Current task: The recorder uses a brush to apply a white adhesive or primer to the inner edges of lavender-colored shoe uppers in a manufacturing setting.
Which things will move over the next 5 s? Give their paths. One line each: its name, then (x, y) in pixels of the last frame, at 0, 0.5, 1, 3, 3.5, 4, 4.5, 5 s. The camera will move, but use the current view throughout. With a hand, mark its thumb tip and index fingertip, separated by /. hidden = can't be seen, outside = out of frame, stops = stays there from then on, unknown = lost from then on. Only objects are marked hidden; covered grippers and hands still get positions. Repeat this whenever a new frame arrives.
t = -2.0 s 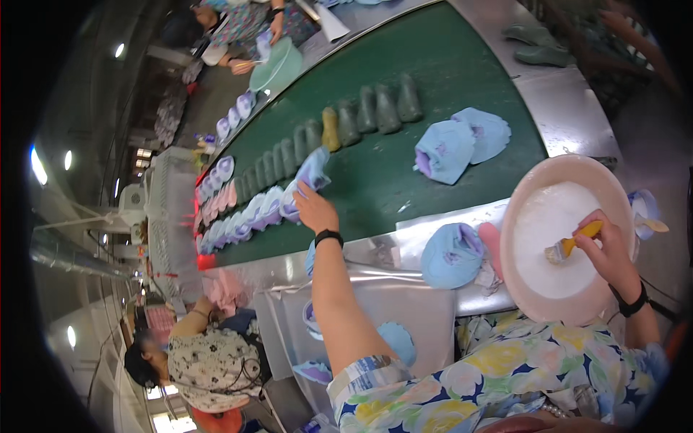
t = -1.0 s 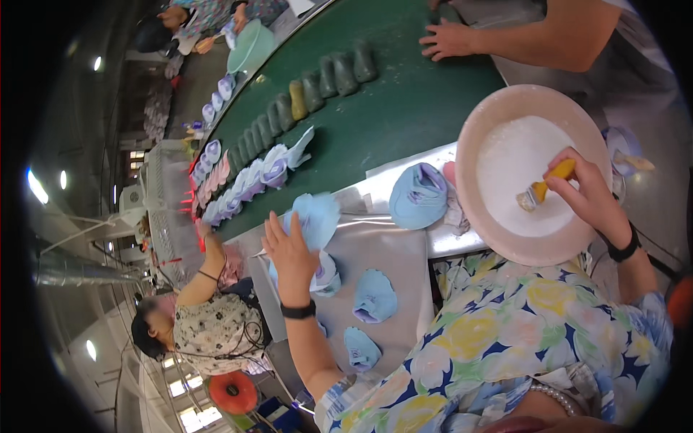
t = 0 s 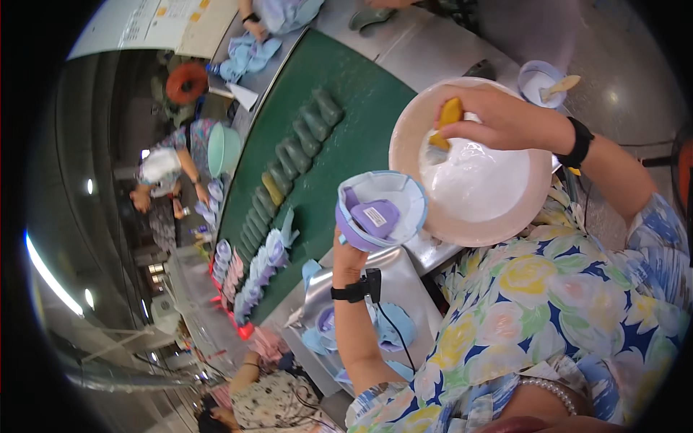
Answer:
yellow-handled brush: (445, 128) (447, 126) (447, 146) (437, 163) (444, 142) (478, 142) (480, 127) (481, 133)
lavender and blue shoe upper: (380, 211) (391, 180) (383, 177) (405, 205) (321, 204) (291, 224) stops
lavender and blue shoe upper: (312, 272) (312, 272) (312, 272) (312, 272) (312, 272) (318, 267) (358, 206) (361, 198)
left hand: (356, 218)/(355, 200) (385, 207)/(358, 187) (369, 195)/(355, 179) (369, 201)/(383, 185) (322, 213)/(319, 207) (327, 278)/(323, 261) (362, 218)/(358, 207) (337, 200)/(335, 187)
right hand: (448, 136)/(443, 118) (441, 121)/(452, 111) (442, 135)/(450, 132) (448, 176)/(436, 168) (445, 132)/(446, 124) (481, 129)/(479, 123) (476, 125)/(481, 119) (482, 145)/(478, 131)

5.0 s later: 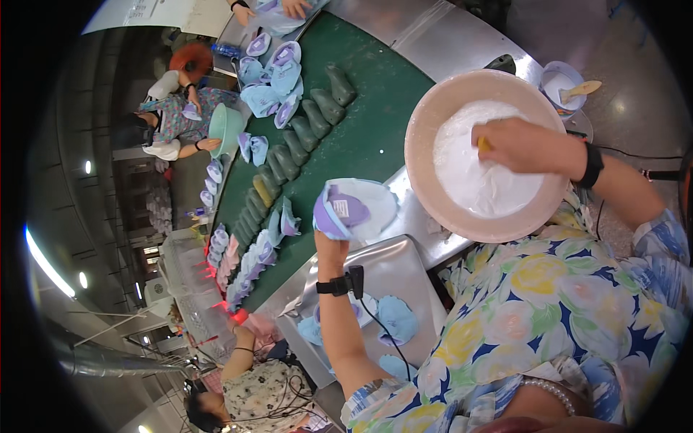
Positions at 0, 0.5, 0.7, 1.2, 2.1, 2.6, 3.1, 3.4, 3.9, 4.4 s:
yellow-handled brush: (484, 149) (475, 100) (478, 118) (486, 122) (438, 173) (447, 131) (459, 159) (438, 143) (484, 137) (504, 122)
lavender and blue shoe upper: (360, 311) (360, 311) (360, 311) (360, 311) (360, 311) (360, 311) (360, 311) (360, 311) (360, 311) (376, 300)
lavender and blue shoe upper: (355, 210) (415, 160) (407, 157) (404, 179) (435, 210) (441, 206) (425, 192) (425, 187) (295, 207) (300, 216)
left hand: (332, 205)/(331, 190) (374, 176)/(365, 150) (403, 183)/(365, 160) (368, 182)/(366, 162) (409, 197)/(433, 181) (388, 206)/(405, 189) (386, 186)/(391, 166) (388, 181)/(391, 165) (301, 223)/(290, 222) (371, 305)/(356, 299)
right hand: (484, 162)/(481, 147) (470, 109)/(476, 94) (473, 110)/(485, 104) (487, 124)/(489, 110) (449, 196)/(440, 176) (444, 137)/(449, 124) (472, 171)/(461, 162) (452, 155)/(445, 141) (494, 128)/(488, 119) (503, 105)/(504, 109)

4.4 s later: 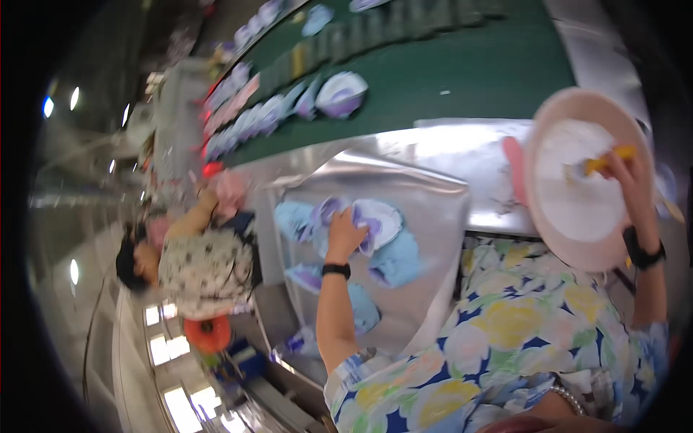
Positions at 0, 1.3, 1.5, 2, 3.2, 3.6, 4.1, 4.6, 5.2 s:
yellow-handled brush: (599, 163) (633, 136) (642, 132) (626, 152) (621, 183) (620, 170) (635, 151) (622, 144) (629, 176)
lavender and blue shoe upper: (374, 225) (538, 166) (571, 161) (562, 126) (549, 178) (572, 176) (572, 182) (563, 164) (365, 94)
left hand: (360, 225)/(348, 211) (469, 123)/(472, 110) (504, 114)/(500, 97) (501, 121)/(488, 92) (526, 170)/(534, 160) (530, 137)/(556, 142) (536, 135)/(544, 135) (528, 115)/(533, 112) (367, 106)/(352, 99)
right hand: (610, 152)/(606, 155) (639, 146)/(639, 136) (643, 141)/(643, 130) (634, 144)/(629, 150) (617, 201)/(624, 195) (615, 183)/(622, 169) (631, 154)/(632, 144) (622, 163)/(624, 151) (639, 173)/(640, 166)

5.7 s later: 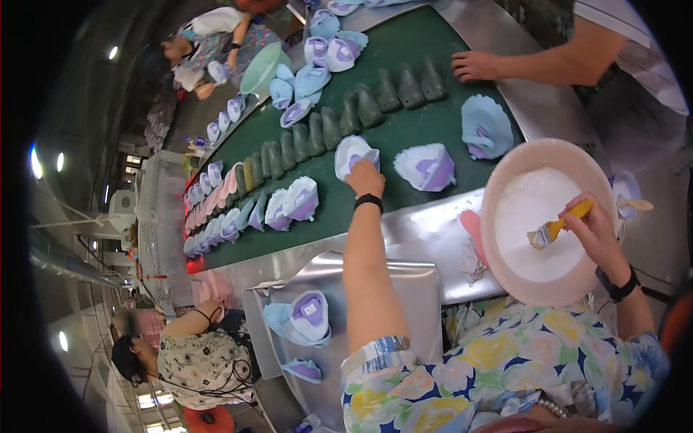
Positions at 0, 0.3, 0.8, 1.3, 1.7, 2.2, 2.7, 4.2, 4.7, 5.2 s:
yellow-handled brush: (560, 223) (568, 214) (521, 242) (583, 185) (590, 187) (577, 188) (580, 201) (583, 205) (578, 198) (588, 203)
lavender and blue shoe upper: (356, 158) (389, 195) (416, 264) (432, 234) (471, 196) (473, 203) (474, 194) (497, 230) (385, 183) (325, 170)
left hand: (381, 173)/(367, 161) (368, 216)/(374, 203) (420, 276)/(434, 259) (410, 226)/(414, 209) (461, 204)/(458, 181) (463, 216)/(443, 185) (470, 209)/(449, 177) (477, 202)/(483, 190) (381, 194)/(380, 186) (361, 171)/(346, 162)
right hand: (570, 217)/(571, 209) (571, 212)/(573, 205) (523, 247)/(524, 235) (583, 191)/(584, 179) (588, 188)/(591, 180) (585, 175)/(580, 177) (584, 190)/(583, 191) (582, 224)/(580, 209) (584, 194)/(588, 186) (592, 198)/(594, 195)

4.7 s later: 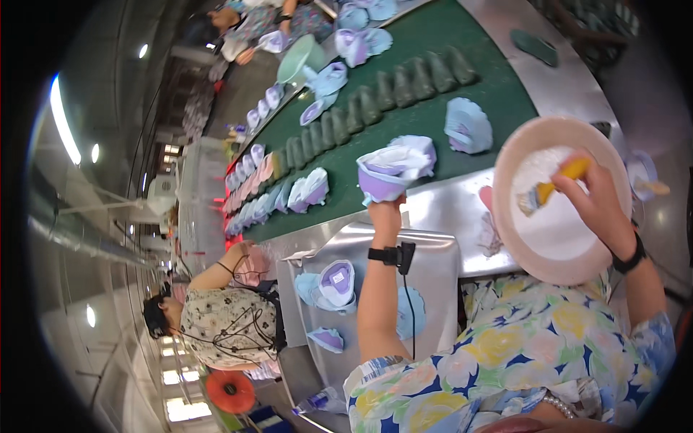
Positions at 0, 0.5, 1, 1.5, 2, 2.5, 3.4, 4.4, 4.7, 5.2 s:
yellow-handled brush: (552, 185) (574, 192) (544, 212) (561, 208) (587, 146) (582, 179) (583, 169) (578, 159) (583, 187) (585, 188)
lavender and blue shoe upper: (390, 173) (338, 162) stops
lavender and blue shoe upper: (415, 154) (415, 154) (452, 194) (434, 190) (484, 183) (501, 176) (506, 219) (413, 163) (350, 162) (350, 162)
lavender and blue shoe upper: (468, 126) (468, 126) (468, 126) (468, 126) (468, 126) (468, 126) (468, 126) (468, 126) (468, 126) (413, 145)
lavender and blue shoe upper: hidden hidden hidden hidden hidden hidden (458, 172) (458, 172) (458, 172) (427, 192)
left hand: (386, 183)/(386, 176) (373, 162)/(361, 155) (434, 200)/(424, 185) (424, 202)/(424, 181) (472, 189)/(467, 162) (487, 188)/(470, 154) (501, 190)/(510, 182) (408, 174)/(400, 162) (347, 175)/(337, 175) (405, 174)/(407, 159)
right hand: (559, 182)/(565, 173) (578, 187)/(582, 184) (542, 218)/(545, 207) (560, 217)/(561, 204) (583, 155)/(587, 142) (586, 164)/(585, 168) (578, 178)/(581, 165) (576, 159)/(579, 147) (592, 180)/(595, 174) (592, 184)/(595, 176)

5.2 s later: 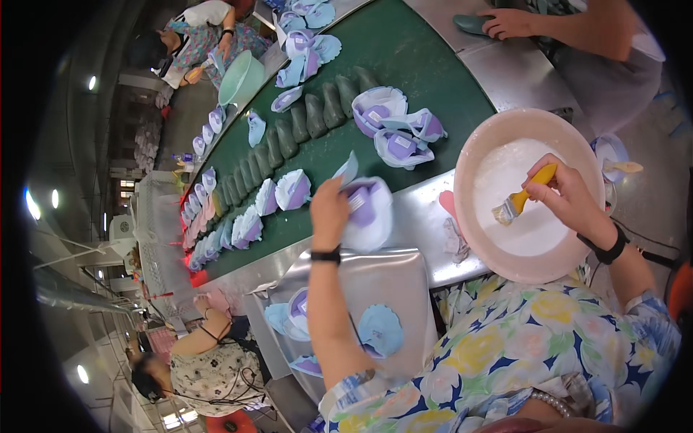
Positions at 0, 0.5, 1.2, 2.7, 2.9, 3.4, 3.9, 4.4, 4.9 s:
yellow-handled brush: (525, 193) (541, 197) (517, 202) (566, 156) (571, 164) (596, 162) (568, 158) (572, 171) (566, 163)
lavender and blue shoe upper: (346, 171) hidden hidden (415, 279) stops
lavender and blue shoe upper: (366, 213) (363, 292) hidden hidden hidden hidden hidden hidden hidden
lavender and blue shoe upper: (402, 148) (402, 148) (413, 228) (459, 174) (447, 175) (470, 196) (491, 221) (492, 203) (460, 185)
left hand: (344, 197)/(344, 182) (372, 181)/(386, 154) (401, 247)/(424, 233) (431, 193)/(415, 161) (414, 198)/(405, 166) (456, 178)/(462, 160) (484, 198)/(493, 187) (472, 187)/(476, 173) (440, 185)/(434, 166)
right hand: (533, 188)/(535, 179) (547, 196)/(550, 186) (518, 211)/(520, 200) (570, 144)/(567, 153) (574, 154)/(573, 160) (599, 174)/(598, 157) (566, 171)/(565, 157) (574, 187)/(573, 174) (567, 170)/(568, 157)

